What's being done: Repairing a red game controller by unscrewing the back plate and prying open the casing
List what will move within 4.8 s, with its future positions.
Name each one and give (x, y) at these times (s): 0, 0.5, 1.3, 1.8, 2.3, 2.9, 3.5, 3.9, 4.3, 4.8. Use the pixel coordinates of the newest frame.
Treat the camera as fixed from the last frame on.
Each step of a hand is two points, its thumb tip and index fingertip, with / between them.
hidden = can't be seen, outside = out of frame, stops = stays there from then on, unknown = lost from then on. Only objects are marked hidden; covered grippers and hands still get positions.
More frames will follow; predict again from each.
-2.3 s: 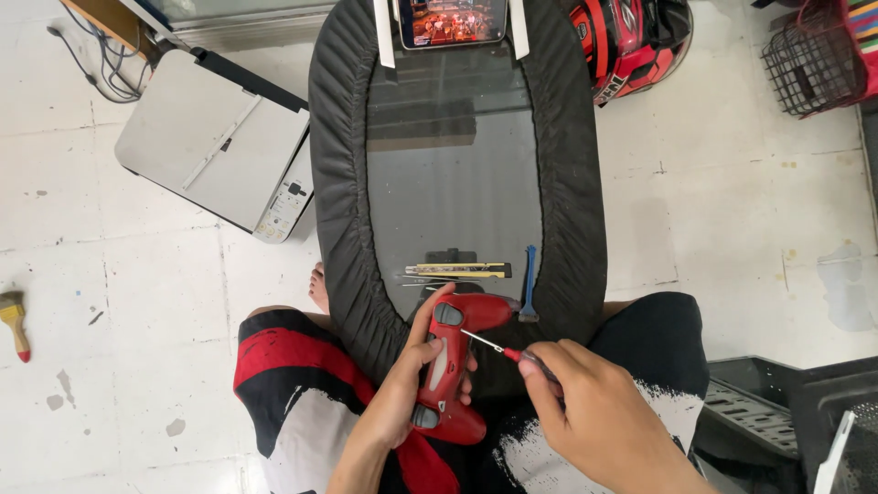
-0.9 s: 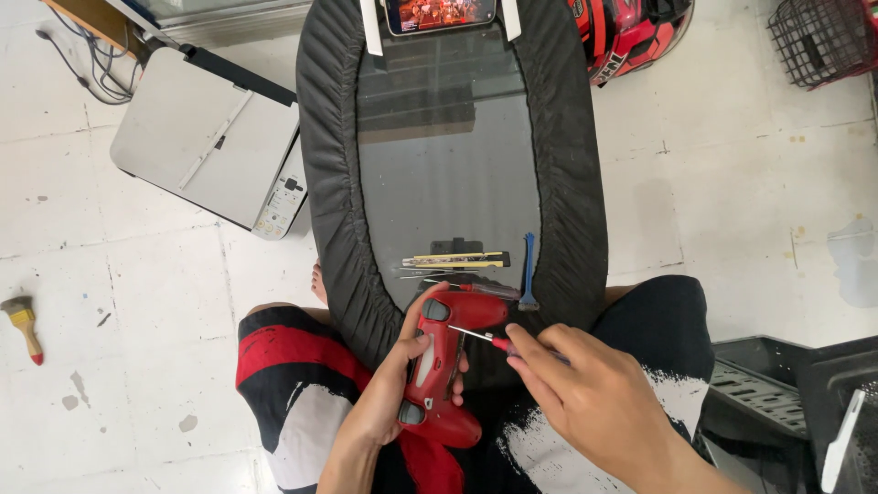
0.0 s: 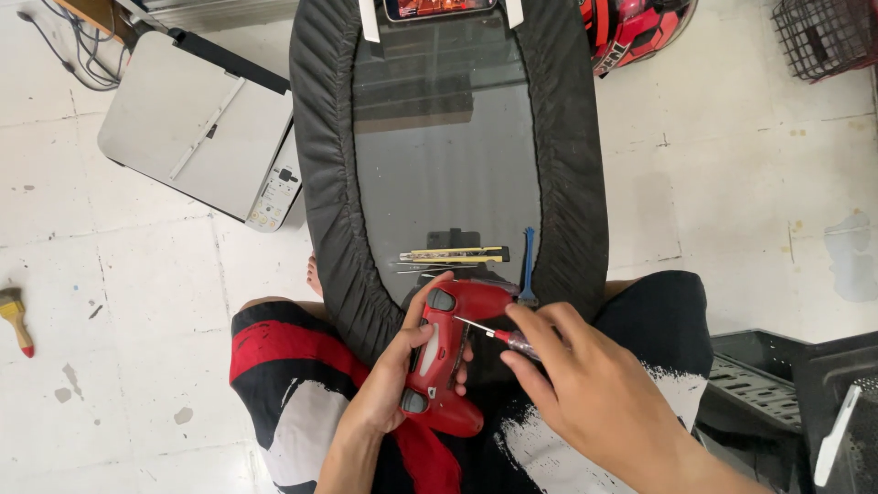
red game controller: (444, 354) (442, 351) (440, 340) (441, 298) (453, 255) (438, 250) (431, 241) (434, 250) (443, 264) (440, 267)
screwdriver with red and dark translucent handle: (509, 339) (508, 330) (507, 317) (507, 286) (517, 250) (501, 241) (495, 230) (496, 241) (504, 254) (508, 256)
left hand: (431, 327)/(450, 275) (428, 321)/(447, 269) (425, 309)/(445, 257) (431, 266)/(449, 217) (444, 225)/(465, 176) (423, 223)/(447, 172) (415, 214)/(441, 162) (420, 224)/(444, 171) (428, 238)/(450, 187) (426, 243)/(448, 193)
right hand: (507, 362)/(512, 311) (500, 353)/(518, 312) (503, 338)/(512, 301) (518, 297)/(522, 294) (526, 262)/(533, 259) (511, 253)/(504, 237) (506, 236)/(509, 230) (506, 249)/(508, 243) (506, 261)/(508, 254) (509, 269)/(508, 252)

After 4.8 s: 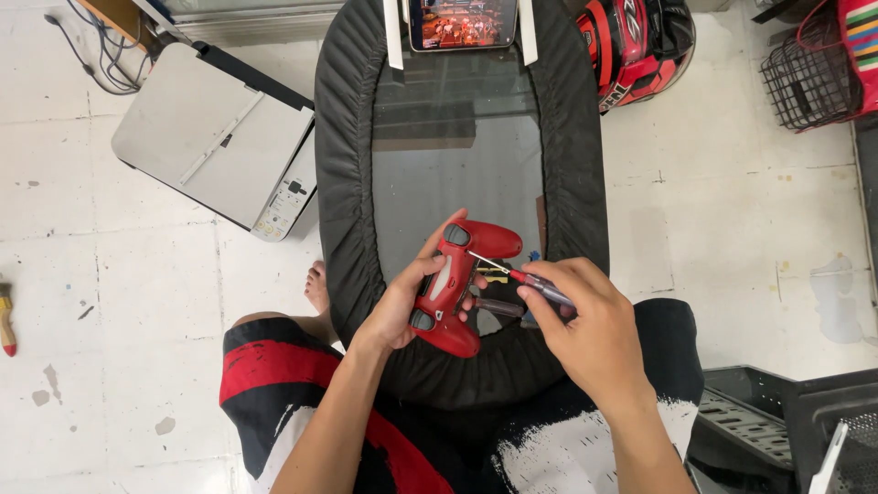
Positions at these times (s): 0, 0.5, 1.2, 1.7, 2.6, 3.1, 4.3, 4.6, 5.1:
red game controller: (454, 284) (449, 279) (444, 279) (446, 281) (446, 280) (438, 278) stops
screwdriver with red and dark translucent handle: (521, 277) (510, 269) (506, 268) (498, 242) (476, 254) (532, 212) (514, 272) (488, 311) (483, 313)
left hand: (443, 260)/(465, 214) (437, 253)/(453, 210) (435, 252)/(448, 213) (439, 252)/(452, 215) (440, 253)/(451, 217) (427, 248)/(443, 212) stops
right hand: (521, 289)/(522, 273) (515, 283)/(514, 267) (511, 277)/(500, 263) (466, 257)/(474, 241) (471, 255)/(468, 248) (529, 227)/(527, 224) (524, 285)/(512, 265) (502, 321)/(489, 299) (494, 323)/(480, 301)

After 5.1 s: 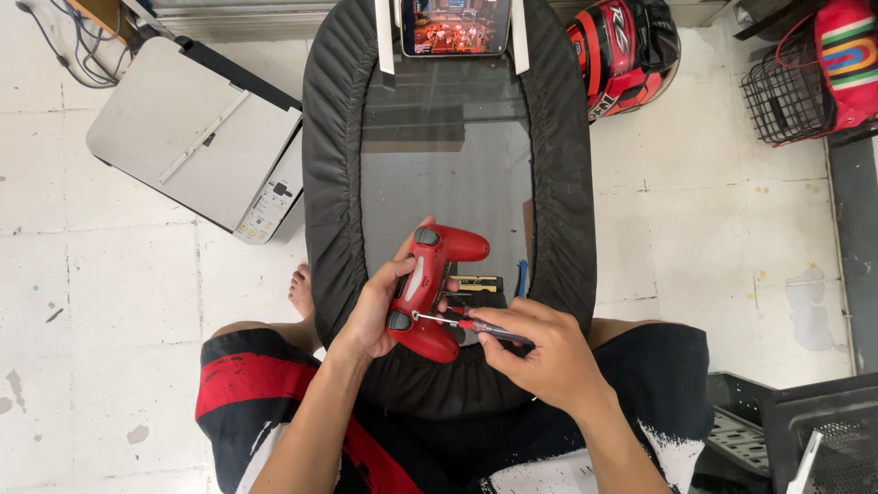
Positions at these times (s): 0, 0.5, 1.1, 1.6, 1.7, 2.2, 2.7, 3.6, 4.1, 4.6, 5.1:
right hand: (483, 336)/(469, 313) (482, 336)/(471, 312) (483, 331)/(465, 316) (473, 337)/(490, 344) (472, 340)/(486, 340) (477, 338)/(474, 317) (469, 341)/(489, 343) (471, 333)/(489, 341) (487, 330)/(475, 329) (476, 331)/(475, 316) (477, 324)/(500, 336)

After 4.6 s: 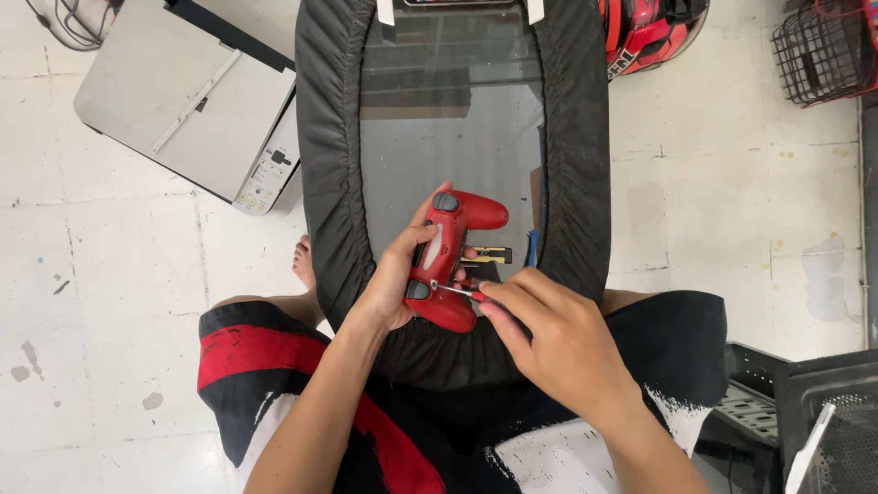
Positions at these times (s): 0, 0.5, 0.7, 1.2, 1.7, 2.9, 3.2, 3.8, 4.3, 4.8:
red game controller: (446, 258) (443, 253) (442, 255) (443, 255) (444, 255) (435, 250) stops
left hand: (435, 228)/(453, 186) (431, 223)/(448, 181) (430, 223)/(448, 183) (431, 224)/(447, 184) (432, 226)/(451, 183) (424, 220)/(440, 178) (425, 219)/(436, 180) (420, 217)/(428, 178) stops
right hand: (485, 306)/(483, 290) (485, 298)/(509, 311) (480, 308)/(496, 302) (488, 302)/(492, 298) (487, 305)/(494, 293) (483, 304)/(491, 293) (480, 301)/(492, 304) (482, 299)/(488, 292) (491, 293)/(487, 284) (490, 293)/(478, 279)

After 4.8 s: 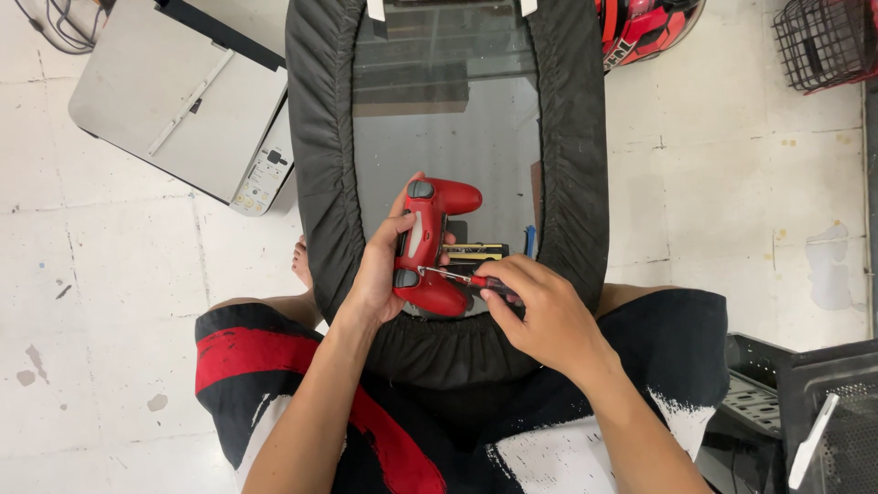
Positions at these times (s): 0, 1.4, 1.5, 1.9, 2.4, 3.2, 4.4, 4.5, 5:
red game controller: (428, 244) (409, 242) (408, 242) (408, 243) (409, 244) (414, 251) (406, 250) stops
screwdriver with red and dark translucent handle: (479, 281) (550, 229) (550, 229) (550, 235) (547, 237) (531, 246) (499, 331) (499, 331) (488, 332)
left hand: (413, 213)/(423, 174) (392, 215)/(402, 174) (391, 215)/(401, 175) (391, 216)/(402, 175) (392, 218)/(405, 176) (396, 219)/(416, 186) (384, 222)/(422, 183) (383, 223)/(423, 184) (385, 220)/(412, 176)
right hand: (485, 291)/(472, 277) (553, 241)/(524, 206) (553, 242)/(524, 205) (556, 243)/(525, 201) (554, 249)/(521, 206) (520, 256)/(504, 233) (502, 340)/(495, 326) stops

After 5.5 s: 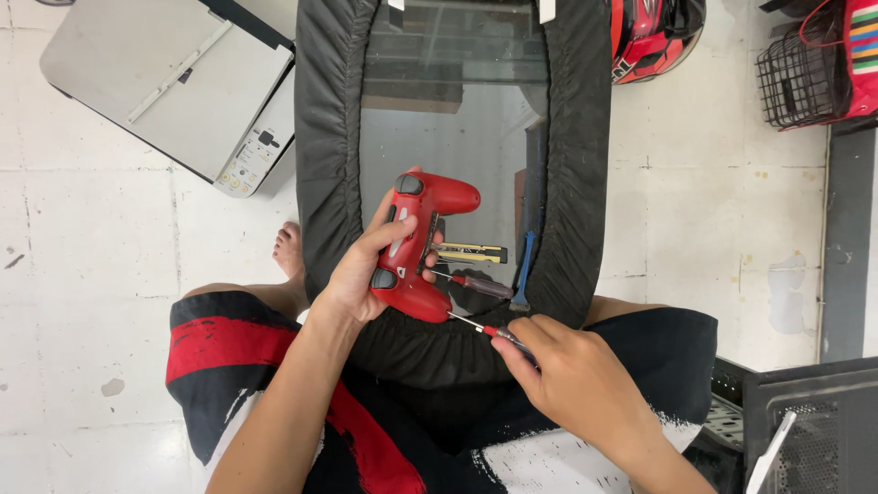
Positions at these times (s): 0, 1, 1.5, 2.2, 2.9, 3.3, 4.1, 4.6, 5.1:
screwdriver with red and dark translucent handle: (494, 332) (504, 330) (498, 331) (503, 329) (509, 325) stops
left hand: (415, 219)/(419, 174) (415, 219)/(423, 184) (417, 219)/(424, 180) (418, 218)/(424, 190) (427, 217)/(432, 196) (428, 217)/(434, 175) (422, 215)/(431, 181) (420, 214)/(431, 184) (419, 214)/(430, 195)
right hand: (498, 345)/(522, 350) (508, 334)/(522, 334) (508, 344)/(501, 326) (498, 339)/(506, 327) (507, 333)/(513, 315) (512, 335)/(525, 326) (512, 334)/(547, 339) (514, 325)/(541, 337) (501, 339)/(525, 312)

